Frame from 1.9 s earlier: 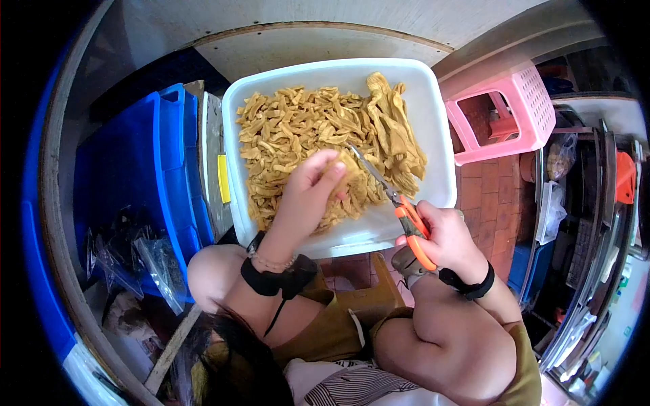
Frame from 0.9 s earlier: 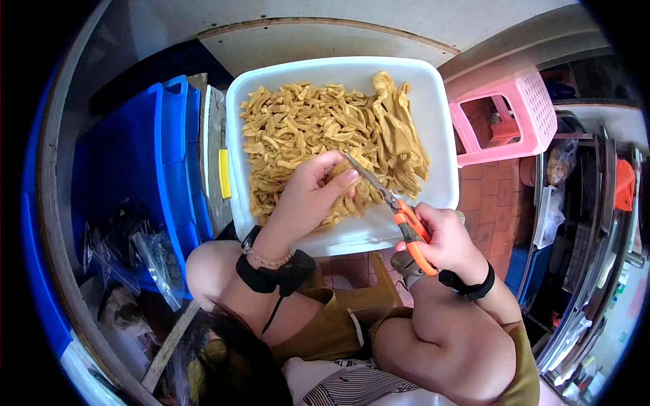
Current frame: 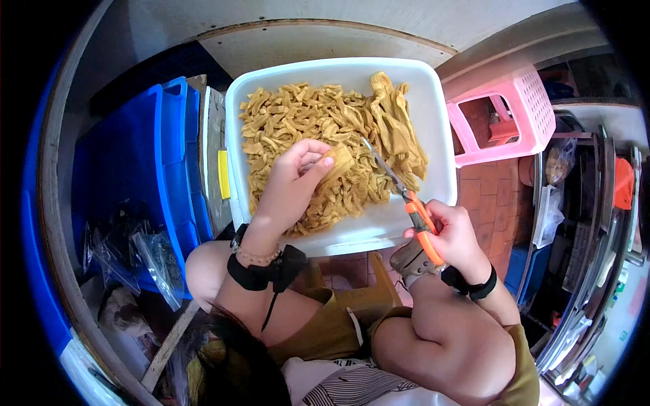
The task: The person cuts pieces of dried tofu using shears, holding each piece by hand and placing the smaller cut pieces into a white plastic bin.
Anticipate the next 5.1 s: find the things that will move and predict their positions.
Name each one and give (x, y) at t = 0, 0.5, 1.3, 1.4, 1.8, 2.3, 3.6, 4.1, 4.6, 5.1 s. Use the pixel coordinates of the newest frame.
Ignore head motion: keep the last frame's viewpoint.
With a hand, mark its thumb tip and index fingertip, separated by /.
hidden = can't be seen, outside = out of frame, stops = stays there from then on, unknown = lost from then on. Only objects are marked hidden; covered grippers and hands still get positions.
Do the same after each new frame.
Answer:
orange-handled shears: (408, 197) (400, 203) (400, 201) (399, 202) (406, 197) (397, 203) stops
piece of dried tofu: (338, 165) (349, 175) (359, 195) (358, 197) (347, 171) (343, 167) (351, 182) (360, 193) (349, 183) (346, 181)
left hand: (330, 156)/(329, 152) (348, 162)/(346, 160) (360, 187)/(356, 183) (357, 189)/(355, 183) (341, 166)/(339, 159) (341, 160)/(329, 146) (354, 173)/(327, 164) (358, 184)/(329, 171) (350, 174)/(322, 164) (348, 173)/(322, 164)
right hand: (404, 232)/(427, 226) (402, 245)/(419, 223) (406, 238)/(427, 213) (404, 244)/(424, 212) (402, 234)/(427, 226) (400, 243)/(423, 225) (403, 240)/(425, 224) (393, 248)/(423, 224) (396, 252)/(414, 213) (395, 246)/(424, 225)

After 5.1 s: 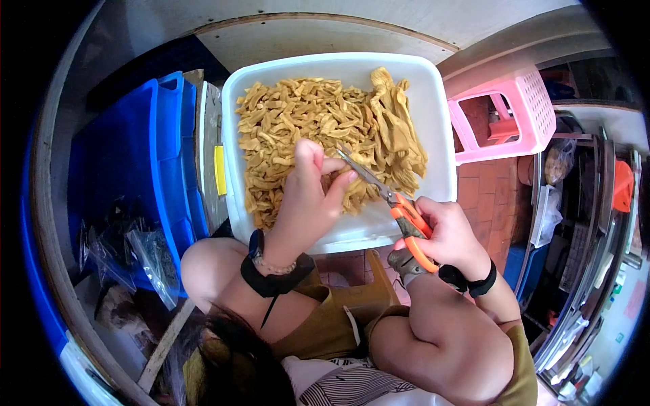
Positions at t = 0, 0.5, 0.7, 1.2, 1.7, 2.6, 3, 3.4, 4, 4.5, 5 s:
orange-handled shears: (392, 200) (402, 199) (398, 200) (399, 203) (408, 199) (401, 200) (400, 200) (395, 197) (394, 198) (393, 205) (404, 199)
piece of dried tofu: (345, 179) (329, 153) (330, 153) (335, 157) (347, 147) (350, 166) (360, 183) (348, 178) (352, 181) (347, 182) (341, 171)
left hand: (347, 171)/(320, 161) (325, 147)/(291, 145) (322, 146)/(308, 146) (326, 149)/(307, 138) (339, 143)/(344, 151) (353, 172)/(346, 166) (356, 188)/(346, 177) (348, 181)/(342, 172) (355, 176)/(350, 177) (353, 176)/(336, 187) (340, 166)/(333, 171)
right hand: (394, 246)/(424, 225) (405, 242)/(424, 221) (400, 246)/(424, 224) (402, 248)/(425, 220) (411, 242)/(427, 227) (401, 243)/(413, 219) (408, 238)/(421, 214) (405, 237)/(421, 221) (394, 245)/(411, 214) (394, 248)/(411, 227) (400, 237)/(421, 227)

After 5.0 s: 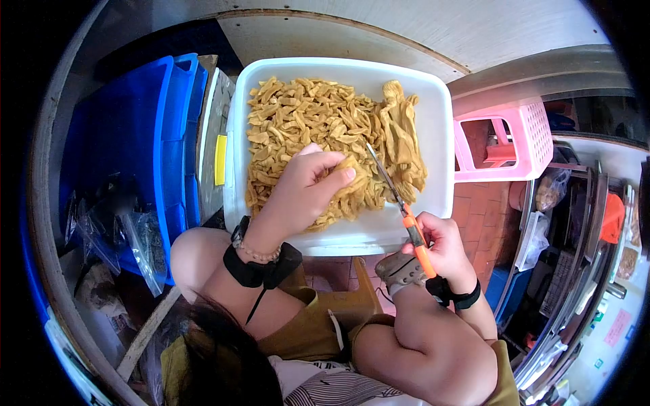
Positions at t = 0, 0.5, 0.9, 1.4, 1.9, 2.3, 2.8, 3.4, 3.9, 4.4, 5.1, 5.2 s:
piece of dried tofu: (350, 176) (343, 166) (344, 166) (351, 166) (365, 189) (365, 188) (356, 179) (368, 184) (367, 188) (364, 189) (346, 154) (346, 154)
left hand: (350, 170)/(341, 174) (350, 165)/(335, 167) (350, 167)/(338, 166) (360, 174)/(355, 174) (366, 204)/(361, 186) (370, 202)/(361, 188) (363, 194)/(347, 177) (364, 185)/(359, 171) (365, 188)/(362, 177) (362, 186)/(358, 176) (341, 152)/(336, 147) (341, 154)/(334, 150)
right hand: (397, 246)/(418, 239) (394, 258)/(412, 239) (397, 255)/(411, 234) (407, 253)/(420, 232) (397, 255)/(408, 209) (401, 256)/(416, 223) (402, 254)/(424, 242) (399, 250)/(410, 228) (395, 247)/(414, 238) (401, 256)/(408, 233) stops

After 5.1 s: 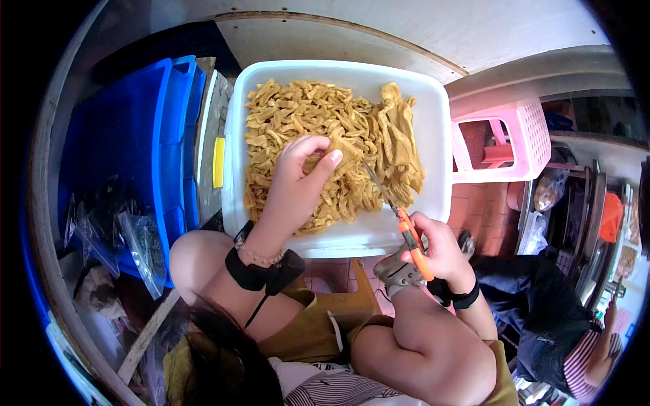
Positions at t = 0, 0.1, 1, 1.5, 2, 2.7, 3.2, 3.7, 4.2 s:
orange-handled shears: (398, 211) (395, 212) (394, 210) (395, 210) (398, 212) (400, 213) (409, 211) (407, 209) (434, 206)
piece of dried tofu: (344, 156) (344, 156) (344, 168) (347, 174) (345, 184) (347, 164) (355, 167) (366, 171) (352, 154)
left hand: (339, 154)/(334, 150) (339, 157)/(332, 153) (347, 170)/(338, 162) (355, 178)/(343, 173) (355, 190)/(350, 180) (347, 164)/(348, 153) (357, 175)/(352, 145) (361, 184)/(348, 151) (335, 164)/(317, 134)
right hand: (394, 255)/(408, 229) (392, 257)/(409, 231) (397, 247)/(420, 231) (399, 246)/(420, 228) (409, 245)/(436, 229) (401, 253)/(422, 235) (403, 247)/(419, 236) (398, 244)/(406, 230) (409, 234)/(438, 217)

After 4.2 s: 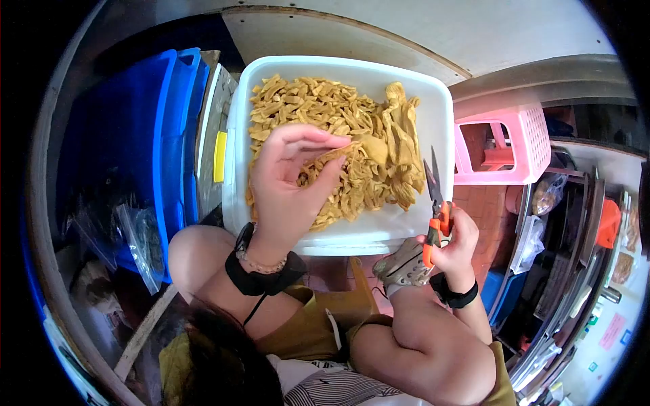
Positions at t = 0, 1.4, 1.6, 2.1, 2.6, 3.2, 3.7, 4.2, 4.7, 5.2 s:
orange-handled shears: (437, 206) (409, 228) (411, 230) (410, 230) (471, 199) (432, 196) (493, 181) (470, 200) (436, 230) (429, 226)
piece of dried tofu: (361, 151) (354, 183) (352, 186) (353, 187) (367, 211) (389, 239) (384, 218) (390, 221) (362, 203) (359, 208)
left hand: (342, 161)/(326, 131) (359, 173)/(369, 167) (358, 174)/(369, 177) (359, 177)/(368, 176) (372, 187)/(383, 181) (391, 222)/(399, 215) (385, 205)/(391, 195) (392, 211)/(391, 189) (372, 186)/(377, 165) (373, 190)/(379, 169)
right hand: (411, 233)/(440, 217) (415, 255)/(440, 235) (416, 255)/(441, 236) (414, 256)/(440, 238) (419, 231)/(443, 217) (405, 226)/(418, 219) (473, 196)/(480, 199) (452, 217)/(470, 216) (442, 249)/(462, 228) (439, 247)/(458, 227)

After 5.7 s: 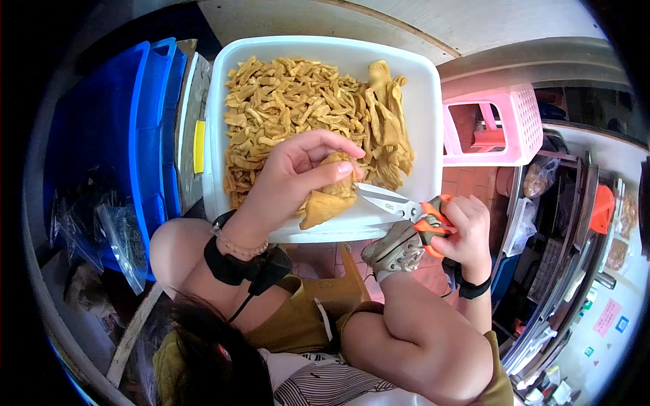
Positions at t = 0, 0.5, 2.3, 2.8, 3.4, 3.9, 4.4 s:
orange-handled shears: (414, 211) (412, 212) (483, 178) (470, 167) (467, 166) (463, 162) (433, 158)
piece of dried tofu: (333, 191) (329, 189) (362, 229) (341, 281) (346, 287) (338, 220) (368, 196)
left hand: (349, 168)/(360, 152) (356, 180)/(360, 160) (377, 234)/(393, 205) (365, 355)/outside (360, 363)/outside (359, 210)/(346, 186) (374, 197)/(362, 166)
right hand: (426, 235)/(446, 214) (428, 238)/(445, 216) (417, 203)/(435, 194) (446, 180)/(450, 182) (445, 178)/(450, 182) (429, 186)/(437, 179) (393, 194)/(411, 184)

